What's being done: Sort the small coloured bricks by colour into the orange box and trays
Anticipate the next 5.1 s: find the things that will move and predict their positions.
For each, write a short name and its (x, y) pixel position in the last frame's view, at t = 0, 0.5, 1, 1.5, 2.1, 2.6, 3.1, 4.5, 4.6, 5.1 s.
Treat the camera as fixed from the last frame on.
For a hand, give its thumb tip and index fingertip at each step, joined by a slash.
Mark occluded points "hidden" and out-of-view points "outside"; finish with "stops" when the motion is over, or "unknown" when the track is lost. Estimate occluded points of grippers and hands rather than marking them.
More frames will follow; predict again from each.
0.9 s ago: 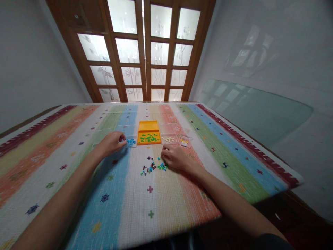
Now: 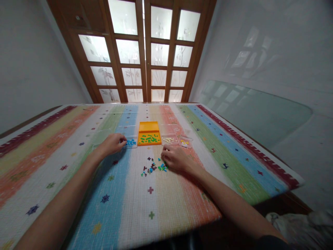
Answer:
small blue brick: hidden hidden hidden (155, 162) (125, 138) (123, 141) hidden hidden hidden hidden
small green brick: hidden hidden hidden hidden hidden hidden hidden (159, 168) (159, 168) (157, 157)
left hand: (126, 143)/(127, 145) (130, 141)/(132, 142) (150, 161)/(154, 161) (156, 164)/(156, 165) (126, 138)/(126, 138) (124, 141)/(123, 142) (144, 155)/(146, 156) (126, 140)/(126, 142) (126, 141)/(126, 142) (138, 153)/(135, 160)
right hand: (165, 157)/(164, 160) (166, 162)/(160, 164) (166, 165)/(162, 166) (158, 163)/(158, 162) (162, 154)/(160, 155) (164, 157)/(160, 158) (161, 161)/(158, 162) (160, 170)/(161, 169) (161, 169)/(161, 169) (159, 159)/(159, 162)

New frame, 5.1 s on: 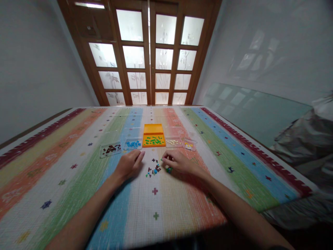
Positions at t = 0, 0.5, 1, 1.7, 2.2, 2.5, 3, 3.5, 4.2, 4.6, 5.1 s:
small green brick: (162, 159) (161, 151) (152, 140) hidden hidden hidden hidden hidden hidden hidden hidden
small brown brick: hidden hidden hidden hidden hidden (157, 160) (124, 144) (112, 147) (110, 147) hidden hidden
left hand: (143, 154)/(140, 161) (149, 162)/(144, 169) (148, 161)/(143, 169) (149, 162)/(149, 164) (155, 162)/(158, 163) (153, 161)/(155, 165) (123, 146)/(125, 148) (110, 148)/(112, 150) (108, 148)/(112, 149) (142, 157)/(146, 155) (153, 168)/(154, 168)
right hand: (163, 161)/(163, 163) (163, 153)/(162, 153) (154, 141)/(153, 140) (158, 145)/(154, 146) (170, 155)/(168, 158) (170, 158)/(167, 160) (171, 158)/(168, 161) (172, 158)/(168, 161) (172, 160)/(168, 163) (169, 161)/(166, 163) (166, 158)/(164, 159)

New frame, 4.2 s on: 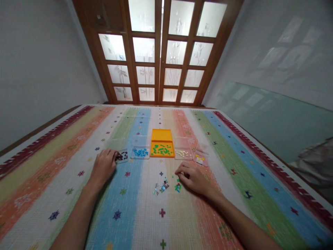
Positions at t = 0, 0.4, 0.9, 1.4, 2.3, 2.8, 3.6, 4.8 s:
small green brick: hidden hidden (172, 173) (164, 150) hidden hidden hidden hidden
small green brick: hidden hidden hidden hidden (174, 175) (168, 158) hidden hidden
left hand: (115, 155)/(119, 156) (149, 171)/(154, 168) (161, 183)/(162, 183) (160, 181)/(162, 183) (160, 181)/(162, 183) (160, 180)/(162, 183) (160, 180)/(162, 183) (160, 180)/(163, 180)
right hand: (181, 175)/(176, 177) (178, 177)/(175, 178) (175, 173)/(172, 174) (165, 152)/(163, 152) (178, 179)/(174, 179) (172, 160)/(168, 160) (178, 161)/(175, 160) (177, 181)/(175, 182)

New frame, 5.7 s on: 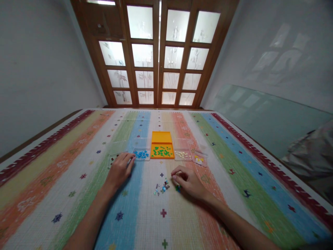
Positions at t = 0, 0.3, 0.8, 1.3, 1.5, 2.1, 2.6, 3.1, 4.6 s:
small brown brick: (134, 157) (123, 155) hidden hidden hidden hidden hidden hidden hidden
small brown brick: hidden hidden hidden (165, 183) (165, 181) (139, 159) (122, 156) hidden hidden
left hand: (135, 160)/(137, 158) (123, 156)/(125, 156) (135, 161)/(139, 159) (164, 185)/(165, 187) (165, 185)/(166, 186) (139, 161)/(139, 164) (121, 157)/(121, 160) (150, 178)/(152, 177) (120, 157)/(121, 157)
right hand: (174, 178)/(172, 178) (176, 176)/(174, 177) (171, 183)/(165, 183) (170, 184)/(167, 187) (172, 179)/(170, 181) (176, 176)/(174, 179) (177, 175)/(175, 179) (177, 175)/(175, 177) (177, 177)/(175, 181)

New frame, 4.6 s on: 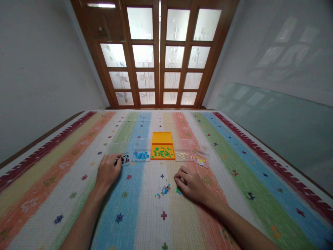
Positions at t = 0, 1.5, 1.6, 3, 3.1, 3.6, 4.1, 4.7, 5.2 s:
small brown brick: hidden (161, 189) (162, 189) (121, 156) (118, 156) hidden hidden hidden hidden
small green brick: hidden hidden hidden hidden hidden hidden hidden (167, 177) (163, 151)
left hand: (121, 158)/(122, 158) (160, 193)/(162, 191) (161, 192)/(163, 192) (120, 157)/(122, 157) (117, 157)/(119, 157) (115, 158)/(118, 157) (153, 184)/(156, 181) (153, 200)/(158, 194) (148, 201)/(150, 194)
right hand: (178, 179)/(176, 182) (177, 179)/(175, 183) (177, 179)/(175, 183) (177, 180)/(175, 182) (177, 179)/(175, 182) (177, 180)/(176, 183) (171, 180)/(168, 181) (170, 179)/(168, 180) (165, 153)/(163, 152)

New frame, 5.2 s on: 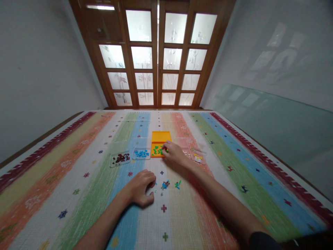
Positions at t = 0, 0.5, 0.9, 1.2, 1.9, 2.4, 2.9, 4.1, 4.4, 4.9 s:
small green brick: hidden hidden (178, 182) (178, 180) (166, 149) hidden hidden hidden hidden hidden
left hand: (148, 196)/(150, 189) (154, 189)/(155, 189) (155, 183)/(157, 183) (155, 183)/(157, 183) (154, 182)/(156, 182) (155, 178)/(157, 178) (157, 176)/(159, 176) (160, 186)/(166, 185) (160, 186)/(164, 187) (159, 185)/(162, 186)
right hand: (164, 151)/(162, 151) (172, 161)/(169, 162) (182, 183)/(180, 185) (181, 180)/(180, 182) (169, 151)/(165, 151) (166, 160)/(162, 160) (161, 176)/(159, 177) (169, 156)/(167, 156) (177, 186)/(174, 182) (178, 187)/(175, 188)

